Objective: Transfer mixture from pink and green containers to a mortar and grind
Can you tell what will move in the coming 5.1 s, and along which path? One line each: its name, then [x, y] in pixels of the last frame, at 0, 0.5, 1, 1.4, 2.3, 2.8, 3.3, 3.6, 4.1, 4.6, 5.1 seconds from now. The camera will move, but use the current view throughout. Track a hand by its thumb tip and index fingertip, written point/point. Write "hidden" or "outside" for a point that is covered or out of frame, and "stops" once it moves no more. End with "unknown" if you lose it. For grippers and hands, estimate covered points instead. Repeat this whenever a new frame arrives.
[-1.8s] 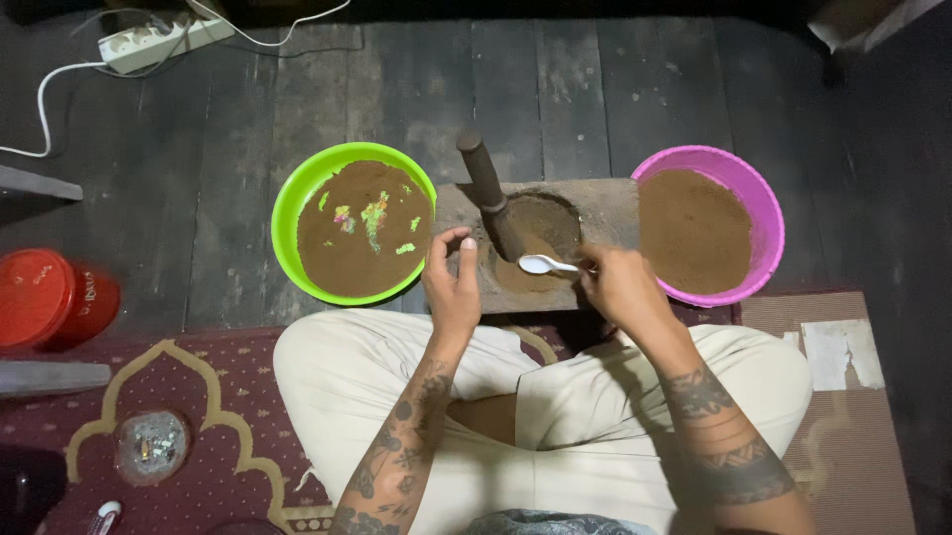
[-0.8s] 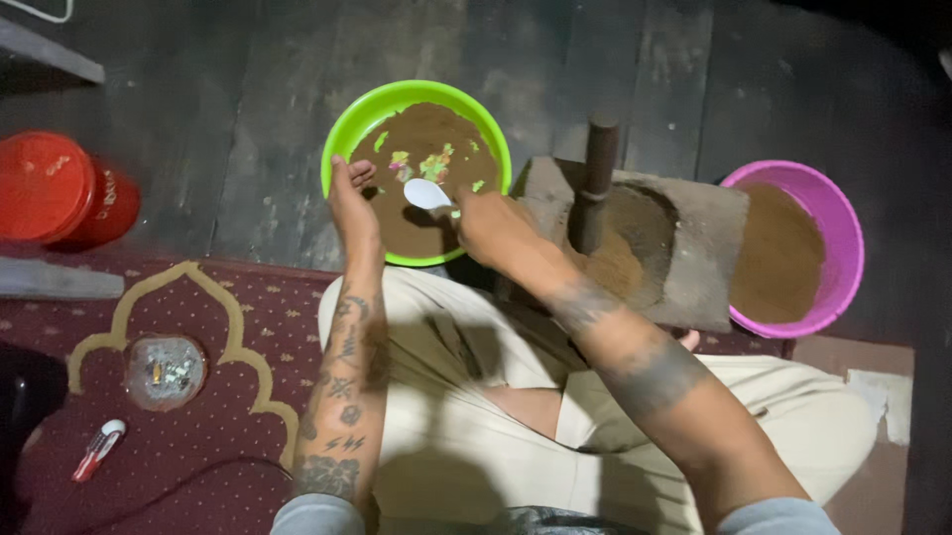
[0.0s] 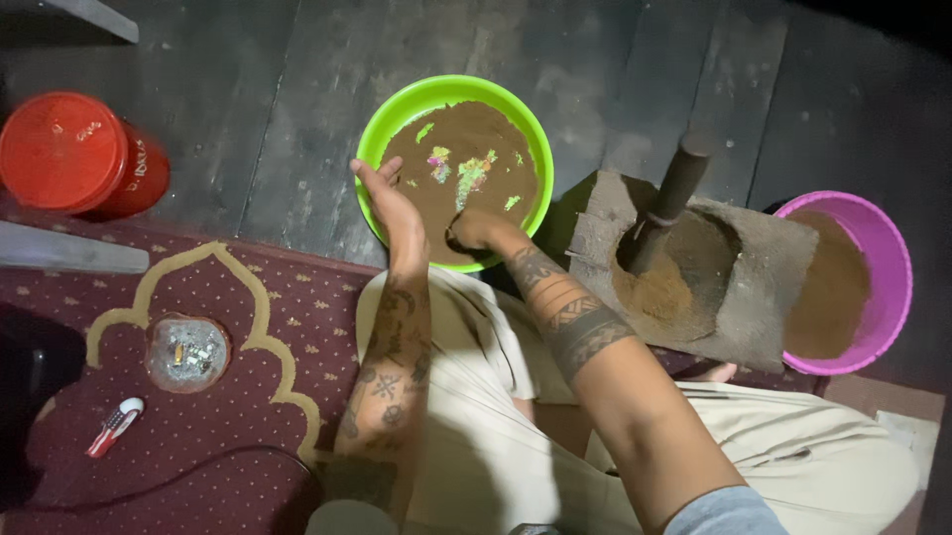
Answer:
white plastic spoon: [469, 209] [460, 211] [495, 209] [613, 249] [692, 290] [691, 288] [759, 283] [703, 280] [683, 284] [691, 270] [699, 258]
dark cylindrical pestle: [663, 205] [663, 205] [663, 205] [663, 205] [663, 205] [650, 234] [707, 348] [700, 347] [713, 355] [735, 374] [719, 362]
left hand: [354, 164]/[402, 159] [360, 163]/[405, 152] [392, 170]/[427, 148] [481, 200]/[520, 166] [645, 238]/[629, 212] [690, 175]/[664, 205] [752, 329]/[715, 365] [736, 353]/[706, 370] [749, 347]/[710, 386] [779, 371]/[731, 410] [761, 355]/[717, 391]
right hand: [466, 241]/[471, 251] [468, 207]/[475, 211] [513, 204]/[521, 203] [640, 248]/[634, 269] [717, 311]/[717, 279] [720, 288]/[715, 273] [808, 297]/[769, 289] [714, 269]/[708, 273] [687, 273]/[681, 281] [698, 277]/[680, 277] [701, 269]/[691, 270]

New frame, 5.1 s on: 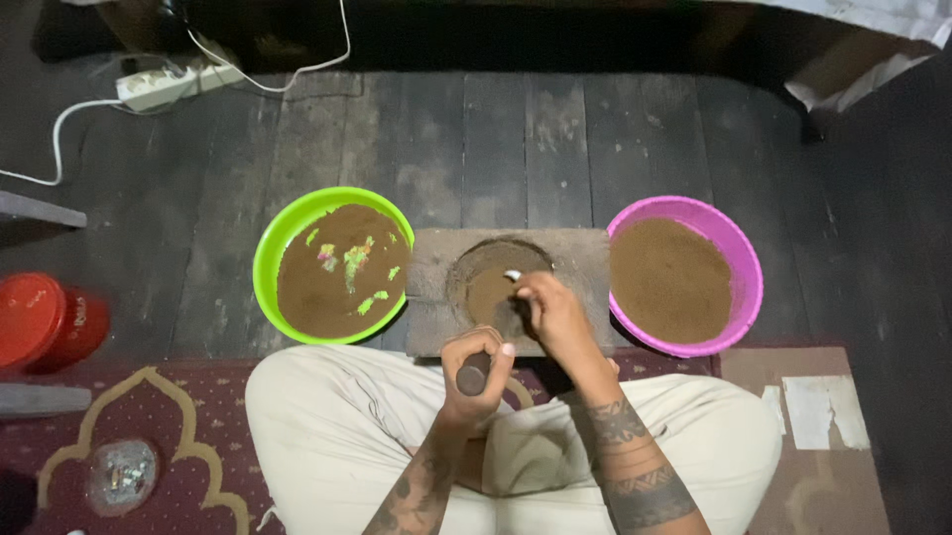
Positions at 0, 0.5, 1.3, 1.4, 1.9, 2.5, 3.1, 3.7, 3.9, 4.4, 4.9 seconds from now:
white plastic spoon: [516, 278] [519, 282] [517, 278] [512, 283] [521, 274] [513, 294] [510, 296] [513, 300] [516, 284] [512, 300] [513, 293]
dark cylindrical pestle: [486, 351] [500, 352] [500, 355] [498, 352] [491, 351] [489, 355] [490, 363] [486, 373] [495, 343] [485, 363] [490, 348]
left hand: [511, 335]/[493, 376] [537, 346]/[506, 377] [533, 346]/[511, 378] [530, 343]/[508, 376] [527, 349]/[504, 379] [519, 346]/[503, 381] [528, 354]/[500, 395] [529, 373]/[494, 407] [529, 338]/[506, 368] [524, 352]/[494, 394] [527, 350]/[498, 376]

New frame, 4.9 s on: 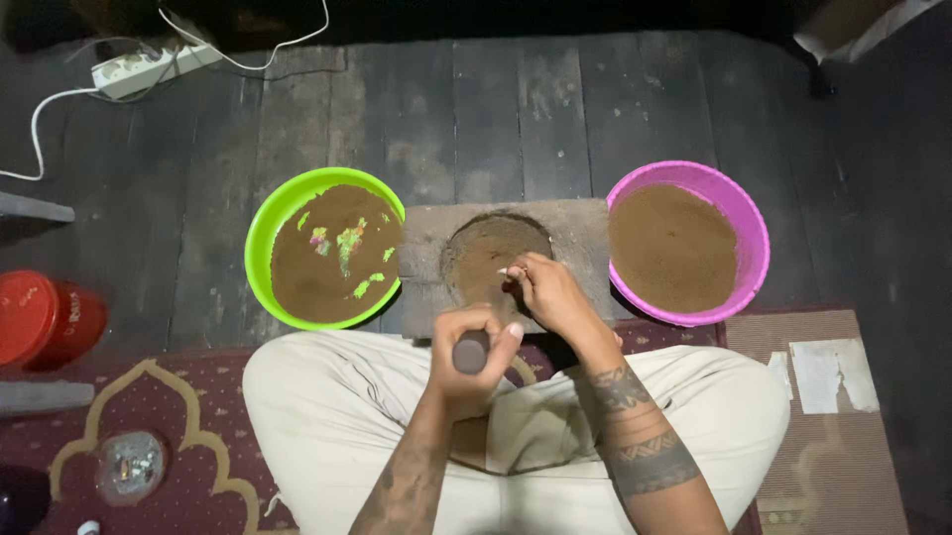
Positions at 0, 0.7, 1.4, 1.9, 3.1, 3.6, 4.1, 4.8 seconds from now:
white plastic spoon: [507, 270] [504, 272] [506, 275] [510, 268] [507, 256] [506, 258] [504, 279] [511, 248]
dark cylindrical pestle: [482, 330] [473, 330] [476, 328] [484, 329] [487, 323] [481, 350] [467, 342] [464, 357]
left hand: [520, 330]/[491, 358] [511, 324]/[484, 361] [510, 327]/[483, 364] [518, 324]/[492, 357] [514, 314]/[490, 351] [524, 344]/[492, 386] [496, 332]/[470, 376] [502, 347]/[474, 389]
right hand: [513, 270]/[512, 278] [510, 269]/[509, 278] [513, 269]/[511, 278] [515, 269]/[514, 277] [512, 269]/[504, 268] [516, 261]/[507, 262] [514, 267]/[512, 274] [523, 249]/[515, 253]

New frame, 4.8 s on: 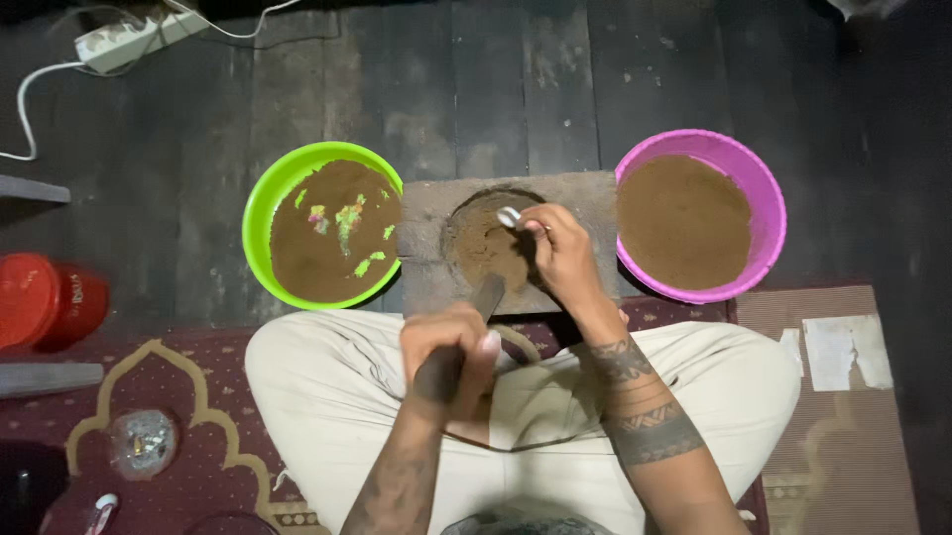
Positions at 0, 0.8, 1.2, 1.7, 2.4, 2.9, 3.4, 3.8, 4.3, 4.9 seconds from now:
white plastic spoon: [515, 220] [492, 212] [503, 230] [508, 238] [504, 232] [507, 233] [513, 218] [509, 251] [505, 238] [505, 232]
dark cylindrical pestle: [464, 334] [485, 298] [485, 305] [486, 305] [467, 343] [473, 302] [472, 295] [480, 333] [479, 309] [474, 301]
left hand: [504, 325]/[475, 368] [517, 291]/[493, 331] [519, 300]/[492, 331] [518, 300]/[492, 329] [516, 326]/[480, 376] [503, 295]/[482, 332] [487, 287]/[475, 325] [538, 341]/[495, 378] [515, 304]/[484, 340] [506, 293]/[480, 330]
right hand: [527, 220]/[518, 224] [501, 207]/[493, 212] [499, 222]/[503, 233] [507, 229]/[510, 241] [510, 224]/[510, 231] [515, 226]/[515, 235] [523, 216]/[517, 222] [516, 219]/[514, 235] [512, 228]/[509, 235] [515, 230]/[513, 238]

